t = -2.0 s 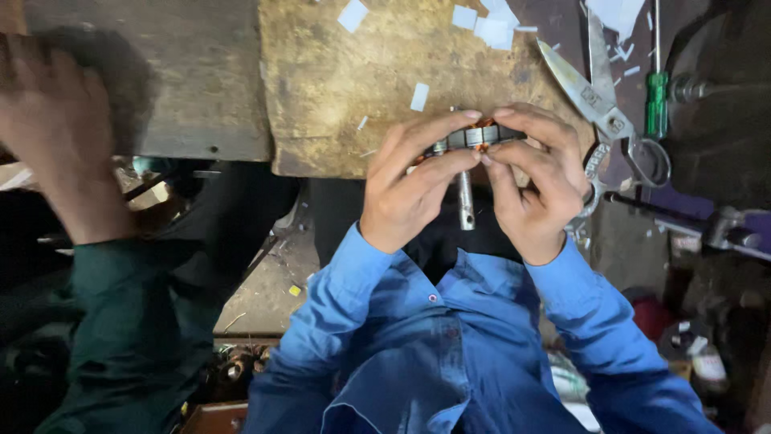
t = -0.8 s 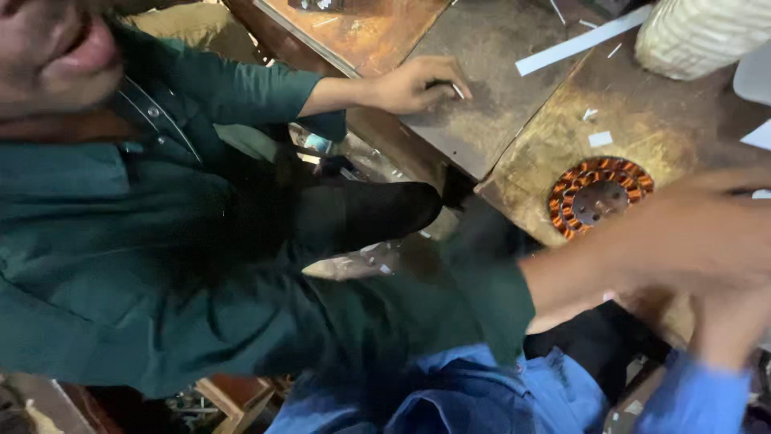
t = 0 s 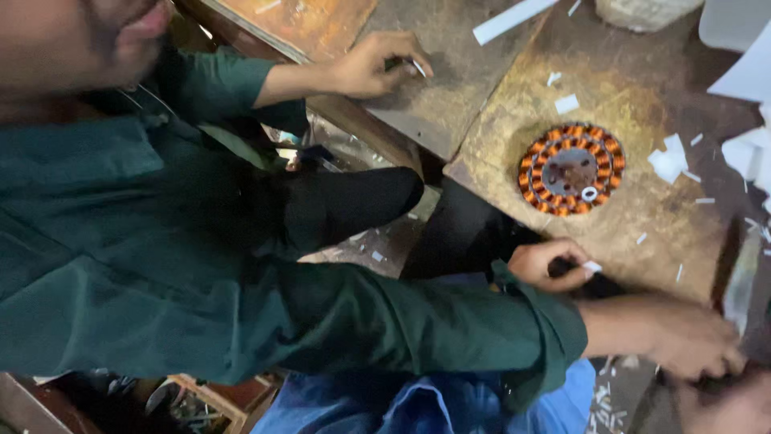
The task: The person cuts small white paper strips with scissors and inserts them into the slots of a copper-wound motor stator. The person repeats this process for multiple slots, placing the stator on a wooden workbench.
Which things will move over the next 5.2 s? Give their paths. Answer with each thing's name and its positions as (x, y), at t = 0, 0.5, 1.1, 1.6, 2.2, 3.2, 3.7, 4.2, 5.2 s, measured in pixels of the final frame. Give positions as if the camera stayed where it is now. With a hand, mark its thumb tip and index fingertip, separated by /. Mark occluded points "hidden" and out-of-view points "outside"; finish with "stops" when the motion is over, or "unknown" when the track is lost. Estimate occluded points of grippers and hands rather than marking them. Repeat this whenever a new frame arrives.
copper-wound motor stator: (571, 169) (571, 169) (571, 169) (571, 169) (571, 169) (571, 169) (663, 247) (640, 260) (640, 270)
large silver scissors: (742, 283) outside (669, 391) (710, 376) outside stops
small white paper strip: (592, 266) (681, 316) (681, 320) (640, 311) (635, 316) (676, 333) (714, 266) (652, 288) (652, 283)
left hand: (705, 381)/(730, 381) (652, 314)/(660, 312) (657, 325)/(666, 319) (632, 314)/(637, 315) (630, 314)/(636, 311) (642, 315)/(637, 285) (627, 248)/(647, 215) (608, 280)/(632, 247) (618, 289)/(637, 252)
right hand: (684, 367)/(702, 369) outside (610, 403)/(644, 410) (666, 391)/(682, 393) (639, 329)/(649, 319) (680, 339)/(690, 329) (708, 279)/(726, 277) (638, 296)/(653, 294) (634, 288)/(681, 276)

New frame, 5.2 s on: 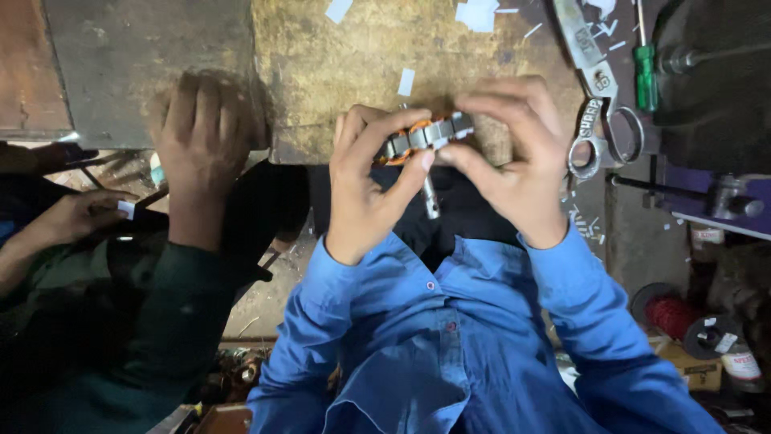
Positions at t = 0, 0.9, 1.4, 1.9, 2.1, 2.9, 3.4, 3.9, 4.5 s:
copper-wound motor stator: (425, 136) (433, 114) (428, 93) (407, 60) stops
large silver scissors: (598, 80) (598, 80) (598, 80) (598, 80) (598, 80) (598, 80) (600, 80) (543, 209) (544, 205)
small white paper strip: hidden hidden hidden (477, 5) outside (483, 100) (488, 156) (513, 139) (508, 133)
left hand: (435, 160)/(421, 114) (430, 137)/(434, 124) (408, 105)/(408, 91) (369, 92)/(349, 66) (399, 143)/(391, 138) (465, 161)/(461, 147) (481, 159)/(485, 154) (505, 149)/(510, 142) (505, 145)/(507, 140)
right hand: (445, 148)/(468, 108) (448, 126)/(469, 121) (462, 85)/(480, 64) (491, 17)/outside (497, 16)/(506, 4) (494, 58)/(496, 50) (573, 151)/(614, 122) (515, 248)/(526, 247) (517, 249)/(533, 242)

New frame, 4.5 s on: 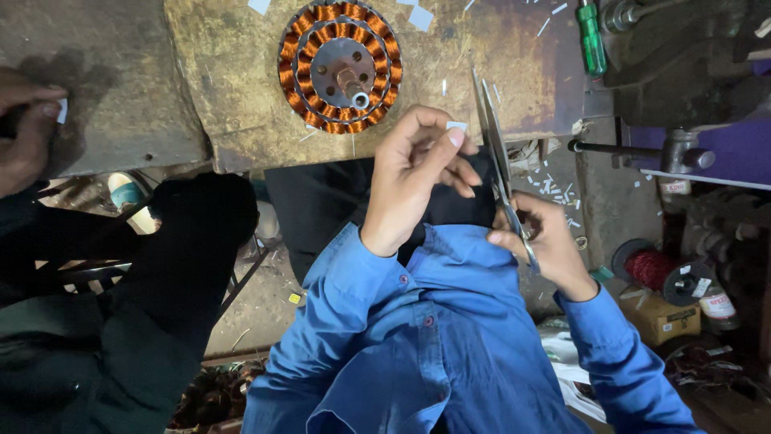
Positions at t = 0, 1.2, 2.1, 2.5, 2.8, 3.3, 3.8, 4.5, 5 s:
copper-wound motor stator: (340, 68) (340, 68) (340, 68) (340, 68) (367, 82) (378, 118) (384, 120) (403, 111) (394, 134)
large silver scissors: (505, 193) (525, 26) stops
small white paper strip: (457, 127) (454, 143) (446, 156) (486, 129) (450, 92) (410, 132) (408, 129) hidden hidden
left hand: (455, 139)/(457, 133) (444, 146)/(448, 136) (446, 164)/(434, 150) (364, 108)/(329, 90) (360, 72)/(333, 35) (389, 142)/(371, 104) (406, 142)/(387, 106) (426, 129)/(404, 92) (427, 161)/(394, 104)
right hand: (486, 239)/(502, 230) (501, 135)/(513, 120) (452, 160)/(455, 145) (480, 127)/(477, 122) (459, 95)/(465, 84) (418, 142)/(423, 134) (417, 133)/(420, 123) (440, 116)/(432, 105) (412, 139)/(432, 89)

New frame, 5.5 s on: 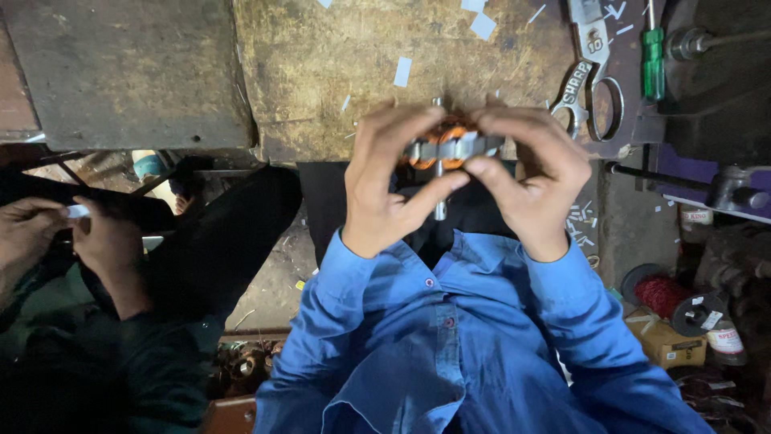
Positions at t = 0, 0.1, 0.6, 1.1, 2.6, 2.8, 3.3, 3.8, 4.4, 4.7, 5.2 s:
copper-wound motor stator: (448, 147) (451, 124) (449, 123) (381, 75) stops
large silver scissors: (592, 46) (592, 46) (592, 46) (592, 46) (527, 222) (527, 223) (505, 222) (516, 206) (574, 47) stops
small white paper strip: (482, 25) (482, 25) (482, 25) (471, 30) (486, 156) (483, 157) (474, 138) (464, 135) (496, 171) (503, 171) (487, 176)
left hand: (455, 175)/(428, 128) (447, 147)/(428, 125) (434, 138)/(430, 133) (345, 78)/(321, 53) (472, 160)/(478, 154) (472, 158)/(479, 150) (465, 150)/(468, 138) (456, 143)/(464, 132) (485, 169)/(488, 160) (486, 176)/(491, 159) (483, 185)/(474, 168)
right hand: (466, 157)/(488, 125) (475, 142)/(497, 124) (473, 139)/(487, 122) (473, 37)/(477, 10) (504, 257)/(539, 254) (505, 253)/(532, 254) (485, 258)/(501, 251) (499, 230)/(514, 238) (500, 176)/(504, 162) (502, 174)/(505, 166) (493, 176)/(495, 164)

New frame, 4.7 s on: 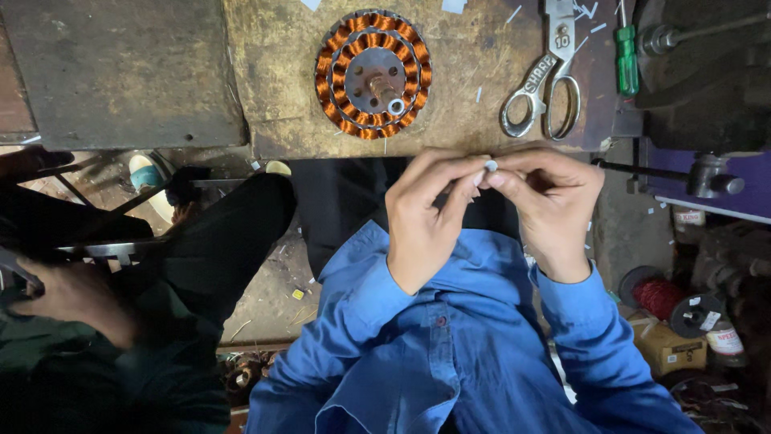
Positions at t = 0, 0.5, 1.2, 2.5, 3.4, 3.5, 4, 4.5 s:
copper-wound motor stator: (373, 75) (373, 75) (390, 82) (428, 135) (417, 170) (415, 171) (419, 164) (416, 170)
small white paper strip: (490, 165) (477, 171) (490, 118) hidden hidden hidden hidden hidden
left hand: (476, 174)/(481, 156) (474, 182)/(464, 165) (377, 73)/(354, 31) (447, 155)/(429, 120) (449, 200)/(412, 148) (448, 199)/(412, 149) (428, 180)/(412, 141) (445, 201)/(410, 149)
right hand: (492, 173)/(495, 165) (484, 176)/(485, 164) (493, 121)/(491, 114) (453, 143)/(457, 135) (429, 191)/(440, 143) (428, 187)/(437, 147) (434, 172)/(438, 138) (422, 184)/(433, 143)

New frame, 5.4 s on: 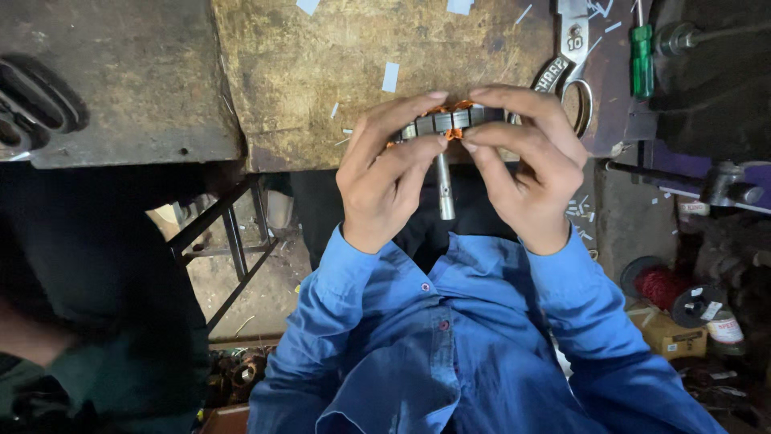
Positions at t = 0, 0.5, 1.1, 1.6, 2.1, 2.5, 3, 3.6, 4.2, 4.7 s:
copper-wound motor stator: (443, 123) (381, 60) (388, 63) stops
large silver scissors: (572, 46) (572, 46) (572, 46) (572, 46) (538, 216) (527, 217) (524, 223) (524, 217) (523, 220) (504, 220)
small white paper strip: hidden hidden outside (473, 145) (489, 138) (490, 147) (485, 144) (479, 139) (471, 138) (486, 136)
left hand: (442, 141)/(439, 136) (366, 35)/(341, 1) (479, 167)/(475, 159) (466, 152)/(466, 148) (476, 147)/(482, 139) (478, 155)/(483, 145) (474, 151)/(480, 144) (469, 145)/(476, 139) (464, 146)/(469, 141) (478, 145)/(485, 133)

